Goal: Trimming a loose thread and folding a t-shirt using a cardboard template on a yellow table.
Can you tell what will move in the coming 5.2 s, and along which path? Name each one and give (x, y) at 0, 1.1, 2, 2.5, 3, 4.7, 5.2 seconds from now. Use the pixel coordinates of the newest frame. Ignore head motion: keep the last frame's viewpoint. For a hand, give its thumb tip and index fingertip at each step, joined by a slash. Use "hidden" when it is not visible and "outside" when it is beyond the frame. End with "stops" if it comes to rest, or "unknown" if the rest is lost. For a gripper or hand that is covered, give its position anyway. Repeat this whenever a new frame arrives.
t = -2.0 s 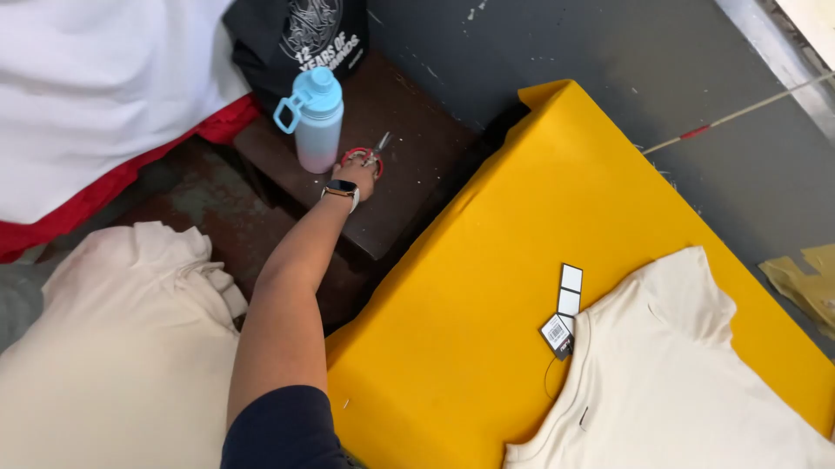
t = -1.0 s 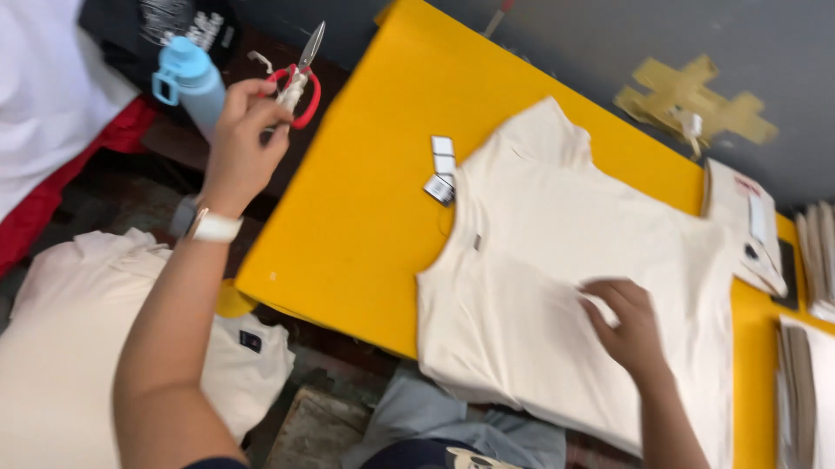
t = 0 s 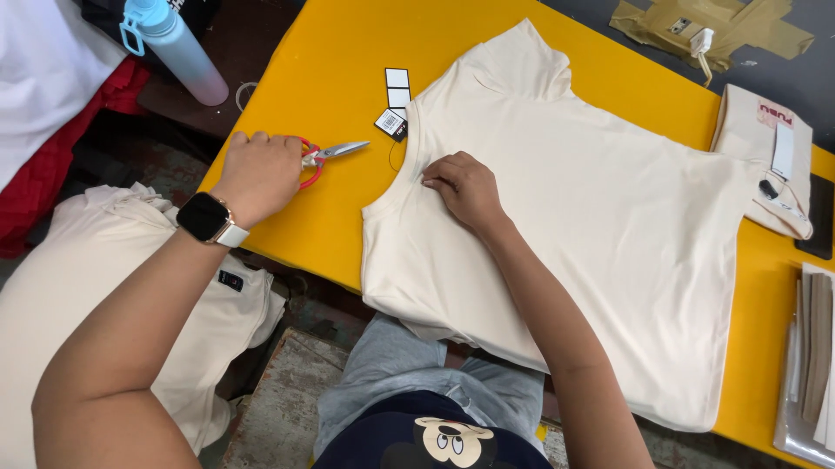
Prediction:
red-handled scissors: (317, 156) (377, 175) (353, 125) outside outside outside outside
cream t-shirt with hang tags: (555, 228) (555, 228) (555, 228) (555, 228) (555, 228) (527, 231) (538, 226)
left hand: (290, 178)/(288, 153) (345, 179)/(366, 166) (344, 130)/(348, 118) (437, 12)/(415, 13) (469, 128)/(465, 115) (366, 6)/outside unknown
right hand: (428, 178)/(427, 178) (432, 168)/(433, 169) (485, 147)/(473, 159) unknown

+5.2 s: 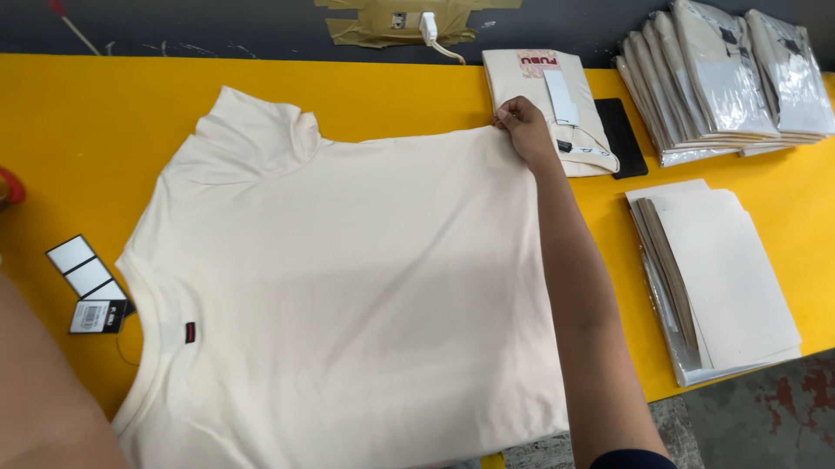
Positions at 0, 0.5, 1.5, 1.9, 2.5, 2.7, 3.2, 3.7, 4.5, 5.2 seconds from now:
red-handled scissors: (15, 138) (43, 166) (429, 106) (17, 170) (6, 161) stops
cream t-shirt with hang tags: (359, 293) (343, 291) (349, 276) (364, 300) (368, 321) (368, 321) (378, 370) (379, 352) (364, 295) (367, 322)
grey cardboard template sheet: (725, 276) (725, 276) (725, 276) (725, 276) (725, 276) (725, 276) (725, 276) (725, 276) (730, 272) (590, 292)
right hand: (500, 111)/(498, 111) (494, 111)/(494, 112) (534, 97)/(526, 102) (537, 125)/(547, 122) (613, 414)/(628, 384) (640, 440)/(632, 431) (606, 454)/(626, 443) (593, 358)/(611, 332) (731, 340)/(720, 336) (598, 411)/(591, 407)

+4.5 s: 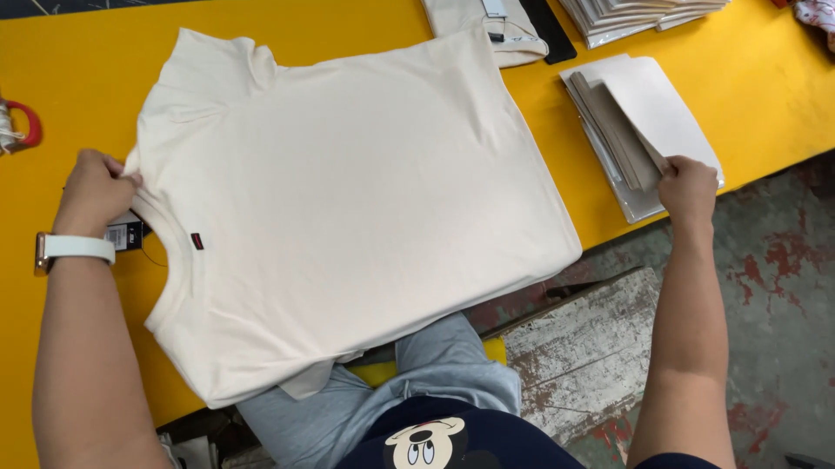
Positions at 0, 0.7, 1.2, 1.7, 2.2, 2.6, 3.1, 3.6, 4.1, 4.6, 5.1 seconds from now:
cream t-shirt with hang tags: (352, 202) (357, 207) (357, 207) (357, 207) (351, 190) (334, 182) (319, 206) stops
grey cardboard template sheet: (659, 115) (533, 123) (370, 228) (284, 219) (276, 222) (276, 222) (280, 212) (286, 204) (232, 227) (193, 243) (193, 248)
left hand: (136, 176)/(118, 172) (222, 204)/(211, 170) (302, 282)/(293, 250) (99, 214)/(118, 201) (126, 166)/(111, 165) (122, 159)/(119, 131) (32, 174)/(13, 144) (144, 211)/(146, 189) (150, 258)/(128, 228) (131, 268)/(115, 242) (203, 436)/(211, 432)
right hand: (665, 164)/(657, 166) (555, 210)/(548, 208) (404, 192)/(401, 170) (296, 174)/(284, 147) (165, 96)/(138, 94) (143, 79)/(146, 81) (255, 164)/(260, 136) (302, 160)/(303, 137) (264, 160)/(251, 144) (230, 292)/(184, 243) (239, 290)/(191, 248)

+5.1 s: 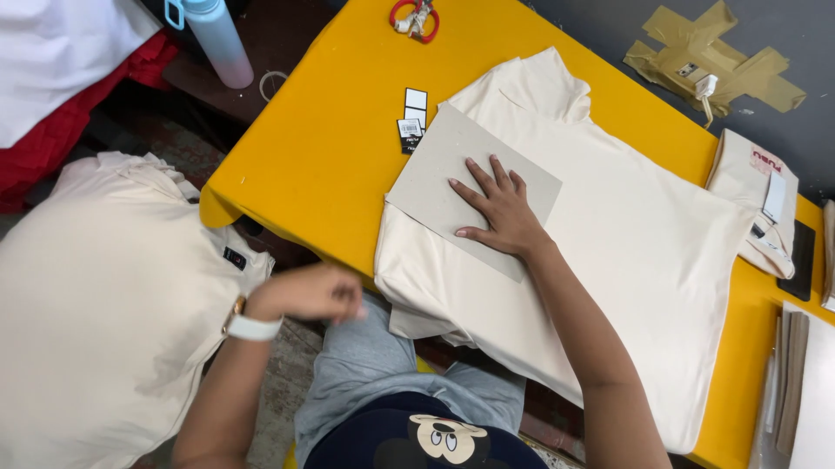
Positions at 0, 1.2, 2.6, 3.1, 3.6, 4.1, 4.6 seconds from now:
cream t-shirt with hang tags: (574, 241) (596, 224) (599, 237) (589, 268) (608, 301) (616, 289) (573, 259)
grey cardboard template sheet: (475, 189) (525, 182) (565, 220) (565, 220) (497, 203) outside outside
left hand: (361, 303)/(359, 304) (484, 129)/(473, 142) (484, 137)/(479, 129) unknown
right hand: (452, 236)/(449, 183) (475, 218)/(464, 183) (705, 420)/(688, 404) (670, 392)/(678, 373) (559, 403)/(560, 376) (805, 450)/outside (724, 450)/(694, 457)

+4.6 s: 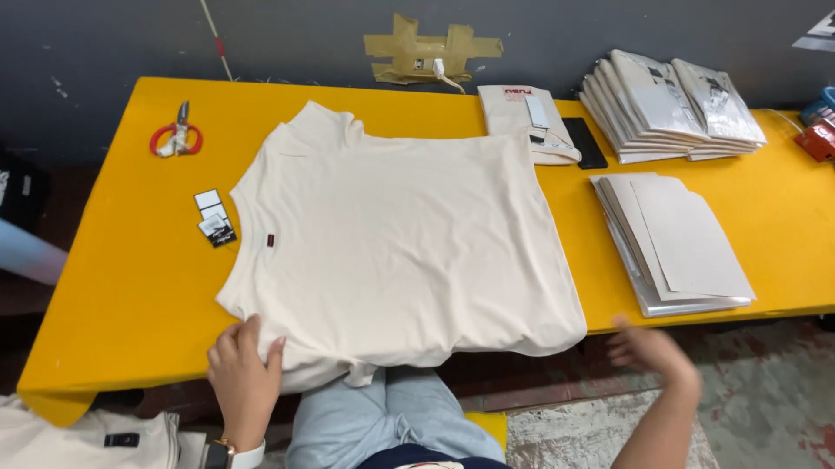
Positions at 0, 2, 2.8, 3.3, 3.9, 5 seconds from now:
cream t-shirt with hang tags: (404, 248) (324, 334) (365, 289) (387, 267) (384, 278) (372, 294)
left hand: (277, 343)/(254, 317) (164, 298)/(151, 296) (426, 178)/(421, 153) (434, 198)/(432, 181) (427, 189)/(429, 183) (422, 171)/(415, 163)
right hand: (623, 317)/(615, 337) (605, 365)/(604, 365) (590, 221)/(595, 213) (579, 156)/(581, 151) (568, 189)/(566, 180) (568, 347)/(570, 349)

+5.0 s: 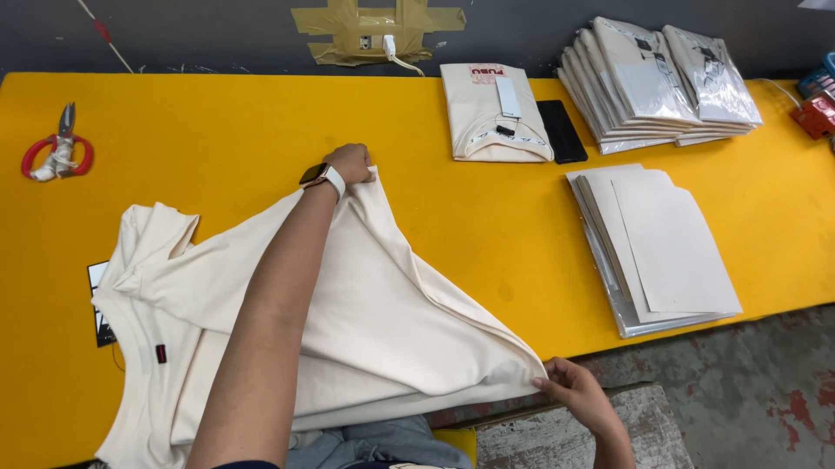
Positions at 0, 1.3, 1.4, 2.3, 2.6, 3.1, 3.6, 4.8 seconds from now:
cream t-shirt with hang tags: (320, 326) (229, 255) (326, 203) (380, 236) (371, 247) (360, 248) (367, 250) (396, 263)
right hand: (536, 381)/(538, 383) (445, 442)/(455, 413) (477, 380)/(490, 371) (569, 361)/(564, 356) (556, 314)/(544, 302) (580, 325)/(572, 320) (581, 324)/(569, 321) (595, 341)/(586, 342)

